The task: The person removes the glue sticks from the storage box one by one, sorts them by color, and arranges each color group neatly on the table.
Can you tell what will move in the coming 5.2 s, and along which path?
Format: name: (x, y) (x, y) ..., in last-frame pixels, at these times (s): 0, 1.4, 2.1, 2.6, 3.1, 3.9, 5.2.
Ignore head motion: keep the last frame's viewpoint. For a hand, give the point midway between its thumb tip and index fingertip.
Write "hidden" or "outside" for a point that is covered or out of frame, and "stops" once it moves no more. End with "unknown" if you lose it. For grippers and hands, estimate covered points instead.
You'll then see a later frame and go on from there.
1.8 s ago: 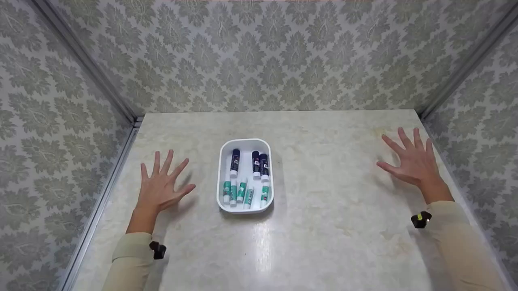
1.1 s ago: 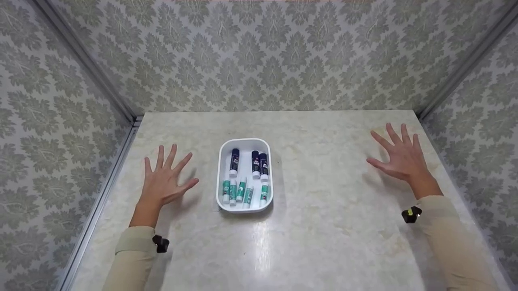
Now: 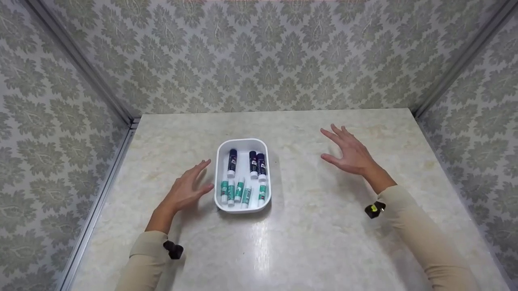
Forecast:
right hand: (317, 142) (267, 143) (243, 146) (232, 150) (226, 154) (222, 160) (219, 165)

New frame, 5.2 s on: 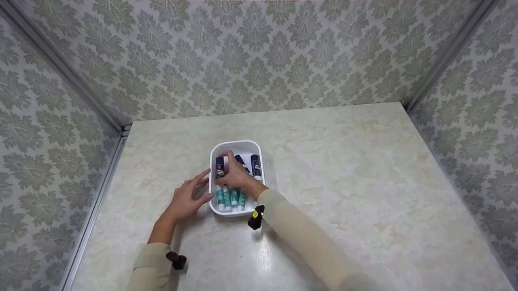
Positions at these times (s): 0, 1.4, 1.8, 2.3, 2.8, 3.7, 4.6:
dark blue glue stick: (220, 168) (236, 153) (248, 152) (266, 151) (283, 149) (293, 158) (292, 158)
right hand: (214, 168) (230, 150) (242, 149) (260, 148) (277, 145) (286, 153) (286, 149)

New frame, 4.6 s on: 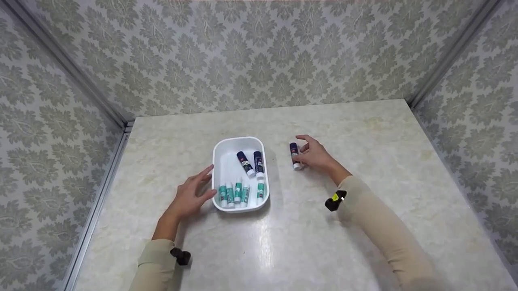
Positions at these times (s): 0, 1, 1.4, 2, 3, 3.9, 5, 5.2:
dark blue glue stick: (245, 164) (245, 164) (245, 164) (245, 164) (240, 169) (237, 173) stops
right hand: (289, 145) (256, 148) (238, 148) (227, 148) (226, 157) (224, 172) (223, 169) (222, 168)

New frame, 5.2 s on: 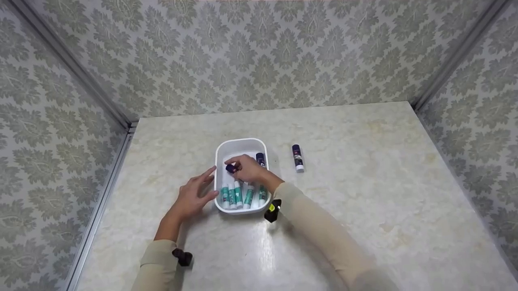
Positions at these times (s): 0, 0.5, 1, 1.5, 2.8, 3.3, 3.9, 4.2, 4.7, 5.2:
dark blue glue stick: (237, 173) (237, 168) (246, 155) (266, 149) (307, 149) (307, 156) stops
right hand: (225, 169) (226, 162) (235, 150) (255, 142) (297, 140) (299, 145) (298, 146) (298, 146) (297, 140) (280, 142)

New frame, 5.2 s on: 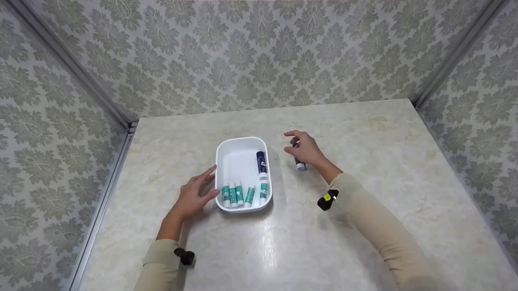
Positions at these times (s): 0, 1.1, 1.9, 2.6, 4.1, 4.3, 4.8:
dark blue glue stick: (261, 164) (261, 164) (261, 164) (261, 164) (234, 173) stops
right hand: (280, 140) (238, 151) (231, 157) (231, 157) (225, 168) stops

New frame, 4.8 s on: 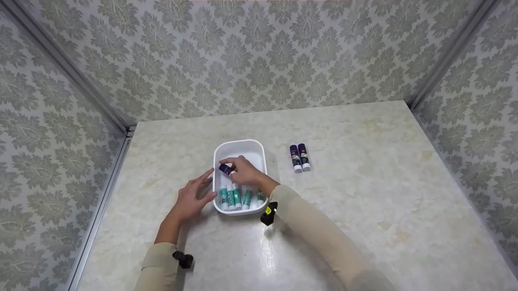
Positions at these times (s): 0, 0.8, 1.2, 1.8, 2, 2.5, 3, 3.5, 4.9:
dark blue glue stick: (231, 172) (231, 164) (235, 159) (256, 152) (263, 149) (282, 145) (299, 143) (306, 144) (310, 155)
right hand: (222, 168) (224, 159) (230, 152) (249, 144) (257, 140) (275, 136) (292, 135) (301, 136) (305, 147)

